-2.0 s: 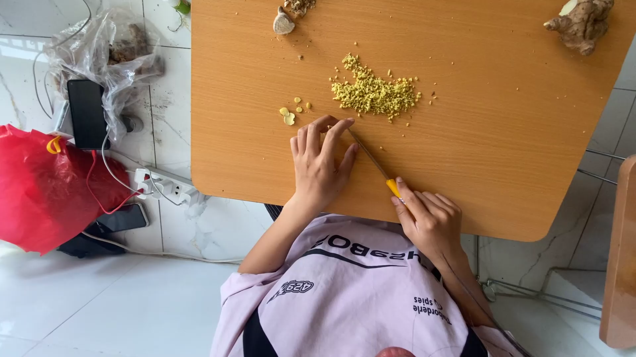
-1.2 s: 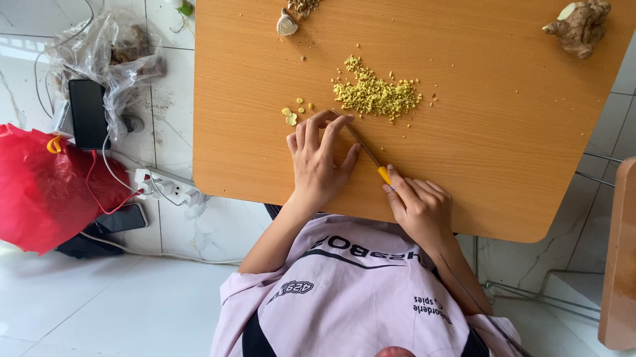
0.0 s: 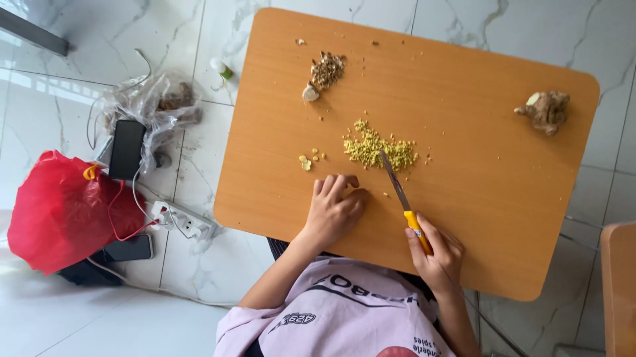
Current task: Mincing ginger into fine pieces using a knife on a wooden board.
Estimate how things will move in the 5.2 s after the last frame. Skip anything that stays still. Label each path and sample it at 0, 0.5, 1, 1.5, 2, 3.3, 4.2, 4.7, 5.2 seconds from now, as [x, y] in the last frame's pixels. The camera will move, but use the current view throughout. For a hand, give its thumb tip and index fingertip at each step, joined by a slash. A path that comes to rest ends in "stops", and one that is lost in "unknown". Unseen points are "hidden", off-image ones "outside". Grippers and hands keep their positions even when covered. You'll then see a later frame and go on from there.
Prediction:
yellow-handled knife: [404, 203] [413, 203] [413, 201] [448, 203] [453, 213] [471, 210] [442, 219] [430, 215] [427, 221]
left hand: [361, 198]/[363, 191] [360, 199]/[360, 194] [364, 200]/[361, 199] [367, 196]/[370, 194] [362, 200]/[371, 194] [379, 202]/[384, 200] [369, 194]/[372, 194] [370, 198]/[376, 198] [371, 200]/[374, 199]
right hand: [410, 230]/[419, 216] [415, 228]/[425, 213] [413, 227]/[425, 210] [442, 228]/[453, 219] outside/[402, 347] [458, 219]/[471, 207] [438, 229]/[443, 221] [431, 224]/[436, 218] [424, 235]/[430, 224]

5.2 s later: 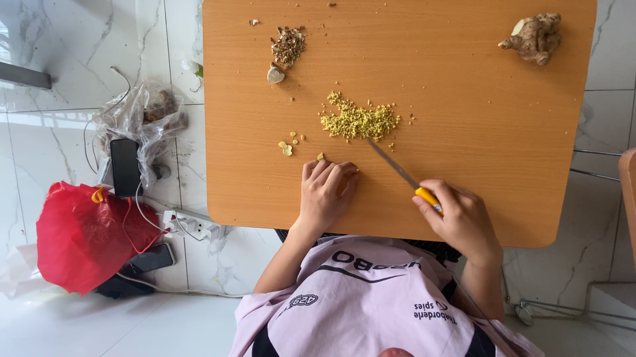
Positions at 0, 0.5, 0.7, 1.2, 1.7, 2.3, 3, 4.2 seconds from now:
yellow-handled knife: [411, 183] [382, 188] [377, 186] stops
left hand: [354, 172]/[355, 170] [336, 167]/[351, 157] [336, 167]/[349, 157] [335, 169]/[349, 157] [335, 169]/[347, 158] [336, 170]/[348, 158] [351, 183]/[354, 183] [346, 179]/[350, 181]
right hand: [418, 199]/[422, 186] [398, 202]/[384, 185] [395, 202]/[381, 186] [394, 201]/[379, 184] [393, 204]/[378, 189] [391, 205]/[381, 195] [390, 205]/[382, 195] [391, 201]/[379, 182]

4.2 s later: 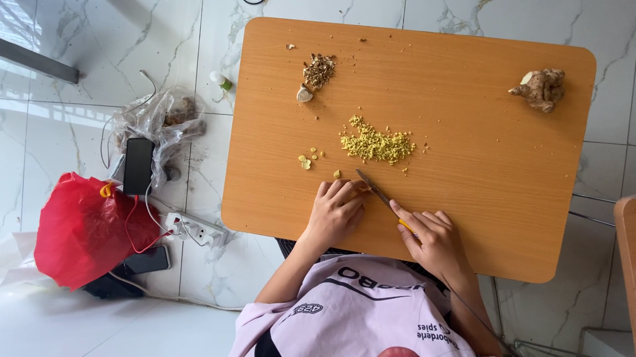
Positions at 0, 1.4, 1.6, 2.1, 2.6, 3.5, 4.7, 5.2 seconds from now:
yellow-handled knife: [391, 206] [391, 209] [391, 209] [389, 209] [390, 209] [397, 209] [415, 202] [382, 206]
left hand: [360, 199]/[363, 200] [355, 187]/[369, 179] [354, 187]/[368, 178] [353, 189]/[366, 179] [354, 188]/[364, 181] [365, 198]/[370, 196] [336, 181]/[339, 174] [343, 181]/[340, 179]
right hand: [400, 224]/[390, 204] [400, 224]/[390, 204] [400, 224]/[390, 205] [399, 225]/[388, 205] [399, 225]/[388, 207] [406, 223]/[396, 200] [419, 215]/[416, 194] [389, 218]/[382, 200]

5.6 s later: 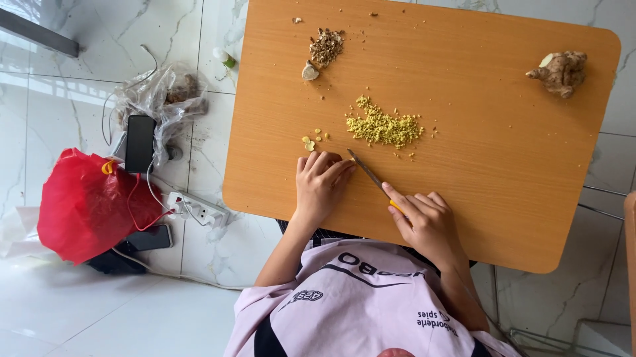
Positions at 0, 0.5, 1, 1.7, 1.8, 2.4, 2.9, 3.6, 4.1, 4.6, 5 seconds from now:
yellow-handled knife: [384, 191] [378, 190] [373, 192] [373, 194] [373, 194] [372, 192] [374, 191] [370, 189] [374, 193] [399, 200] [400, 192]
left hand: [354, 165]/[351, 164] [352, 169]/[352, 167] [354, 169]/[352, 169] [353, 169]/[351, 171] [353, 169]/[351, 171] [353, 168]/[350, 162] [350, 169]/[350, 161] [350, 172]/[352, 167] [349, 174]/[349, 168] [338, 163]/[346, 152] [352, 165]/[353, 164]
right hand: [392, 205]/[383, 186] [387, 209]/[377, 191] [383, 213]/[372, 194] [382, 216]/[371, 196] [381, 216]/[371, 195] [385, 221]/[375, 192] [384, 222]/[376, 193] [379, 219]/[373, 189] [378, 214]/[372, 191] [400, 218]/[402, 188] [400, 212]/[403, 185]

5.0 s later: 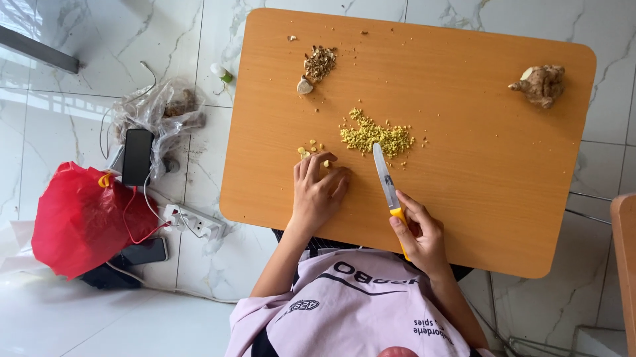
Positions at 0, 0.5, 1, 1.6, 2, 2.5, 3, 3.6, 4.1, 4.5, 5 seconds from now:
yellow-handled knife: [393, 200] [377, 203] [374, 202] [368, 198] [374, 194] [367, 199] [368, 198] [369, 195] [366, 199] [364, 196] [361, 193]
right hand: [393, 219]/[395, 193] [379, 216]/[376, 195] [377, 218]/[373, 197] [373, 218]/[365, 198] [379, 212]/[374, 190] [372, 215]/[366, 194] [372, 215]/[364, 194] [374, 212]/[368, 190] [370, 214]/[363, 193] [368, 214]/[360, 193] [366, 212]/[358, 190]

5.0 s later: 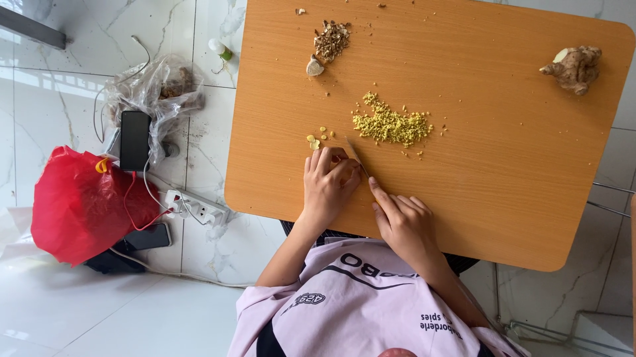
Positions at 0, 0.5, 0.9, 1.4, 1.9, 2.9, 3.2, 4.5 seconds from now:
left hand: [355, 167]/[353, 168] [355, 165]/[354, 169] [354, 166]/[354, 166] [353, 166]/[353, 167] [353, 167]/[353, 168] [360, 174]/[367, 168] [362, 178]/[367, 175] [364, 177]/[366, 177]
right hand: [376, 201]/[369, 178] [385, 202]/[380, 177] [379, 205]/[375, 181] [378, 204]/[370, 182] [375, 199]/[367, 176] [391, 199]/[383, 177] stops

